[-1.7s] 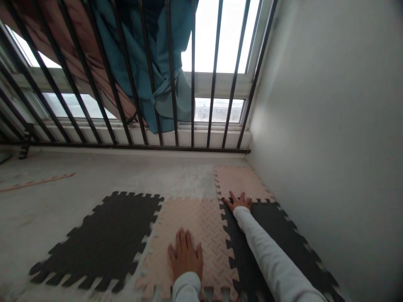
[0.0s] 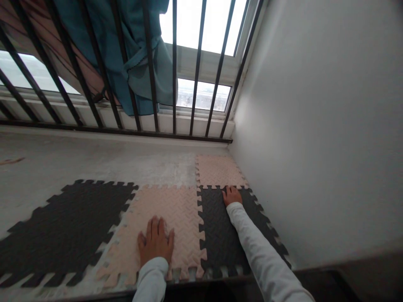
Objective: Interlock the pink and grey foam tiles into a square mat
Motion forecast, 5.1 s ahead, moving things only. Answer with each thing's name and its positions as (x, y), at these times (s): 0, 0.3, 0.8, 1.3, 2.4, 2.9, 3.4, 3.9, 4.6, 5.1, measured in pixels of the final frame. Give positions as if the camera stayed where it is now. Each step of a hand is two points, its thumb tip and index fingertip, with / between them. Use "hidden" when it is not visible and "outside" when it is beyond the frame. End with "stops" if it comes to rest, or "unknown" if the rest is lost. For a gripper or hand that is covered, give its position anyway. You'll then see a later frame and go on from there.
dark grey foam tile: (66, 228) (66, 228) (66, 228) (66, 228) (66, 228) (66, 226) (139, 173) (173, 171) stops
left hand: (168, 231)/(161, 220) (168, 232)/(161, 220) (168, 231)/(161, 219) (167, 230)/(162, 219) (163, 232)/(161, 219) (96, 240)/(110, 233) (163, 177)/(166, 171) (195, 178)/(197, 172) (196, 178)/(198, 172) (198, 179)/(196, 172)
right hand: (224, 192)/(227, 186) (223, 194)/(228, 187) (226, 193)/(231, 187) (202, 186)/(207, 177) (226, 192)/(235, 187) (224, 191)/(228, 183) stops

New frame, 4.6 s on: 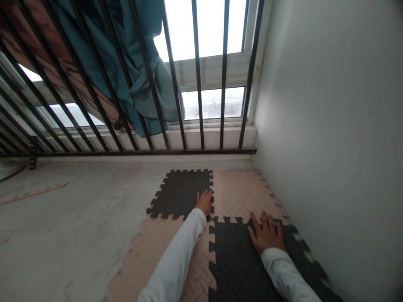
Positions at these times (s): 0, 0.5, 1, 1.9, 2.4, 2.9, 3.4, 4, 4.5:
pink foam tile: (243, 194) (243, 194) (243, 194) (243, 194) (243, 194) (243, 194) (243, 194) (243, 198) (249, 217)
pink foam tile: (161, 256) (161, 256) (161, 256) (161, 256) (161, 256) (161, 256) (161, 256) (161, 278) outside
dark grey foam tile: (183, 193) (183, 193) (182, 194) (182, 194) (182, 194) (182, 194) (182, 194) (177, 201) (169, 222)
dark grey foam tile: (255, 263) (255, 263) (255, 263) (255, 263) (255, 263) (255, 263) (255, 263) (280, 295) outside
left hand: (210, 203)/(214, 194) (213, 206)/(211, 194) (174, 220)/(169, 207) (170, 229)/(164, 216) (169, 229)/(165, 215) outside/(170, 272) outside outside outside
right hand: (249, 227)/(252, 213) (249, 228)/(253, 213) (250, 227)/(253, 213) (201, 172)/(209, 164) (196, 199)/(204, 189) outside/(193, 265) outside outside outside

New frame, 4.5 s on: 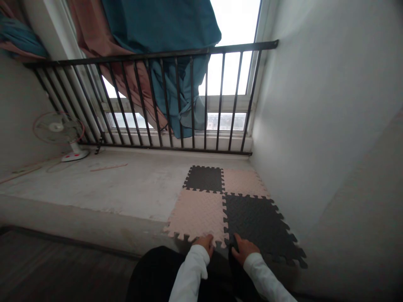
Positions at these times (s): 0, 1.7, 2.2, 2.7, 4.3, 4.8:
pink foam tile: (198, 214) hidden (180, 149) (206, 180) (187, 154) (155, 199)
dark grey foam tile: (205, 179) (213, 164) (213, 164) (213, 164) (190, 161) (154, 201)
dark grey foam tile: (258, 225) (250, 212) stops
right hand: (234, 247)/(235, 234) (237, 199)/(238, 194) (241, 210)/(236, 195) (243, 210)/(237, 195) (242, 209)/(237, 194) (227, 188)/(229, 187)

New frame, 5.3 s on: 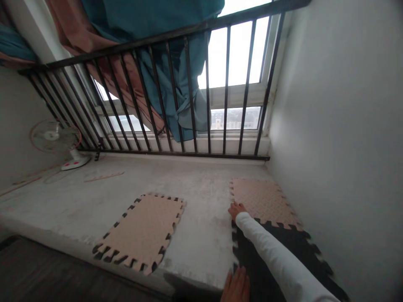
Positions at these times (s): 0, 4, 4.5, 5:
pink foam tile: hidden (176, 226) (141, 235) (144, 235)
dark grey foam tile: (283, 260) (137, 230) (261, 263) (285, 274)
left hand: outside/(250, 277) (127, 291)/(132, 289) (135, 286)/(139, 285) (137, 289)/(141, 285)

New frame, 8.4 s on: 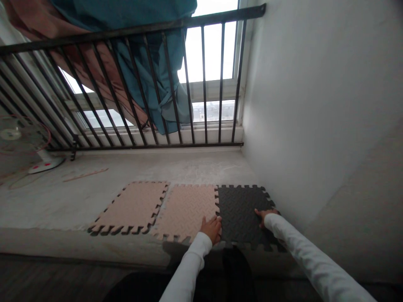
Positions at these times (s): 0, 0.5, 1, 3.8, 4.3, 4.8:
pink foam tile: (132, 206) (132, 206) (132, 206) (128, 206) (134, 203) (229, 197)
left hand: (217, 236)/(223, 223) (215, 236)/(220, 221) (220, 227)/(222, 218) (147, 226)/(148, 222) (155, 211)/(152, 211) (229, 221)/(219, 208)

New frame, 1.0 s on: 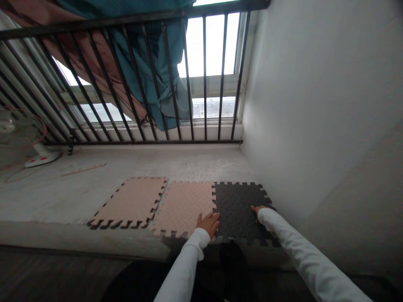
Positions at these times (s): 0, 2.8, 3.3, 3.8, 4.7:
pink foam tile: (132, 200) (127, 202) (133, 198) (227, 194) (232, 173)
left hand: (217, 223)/(220, 214) (146, 221)/(146, 218) (154, 207)/(151, 207) (226, 218)/(217, 205) (189, 219)/(181, 210)

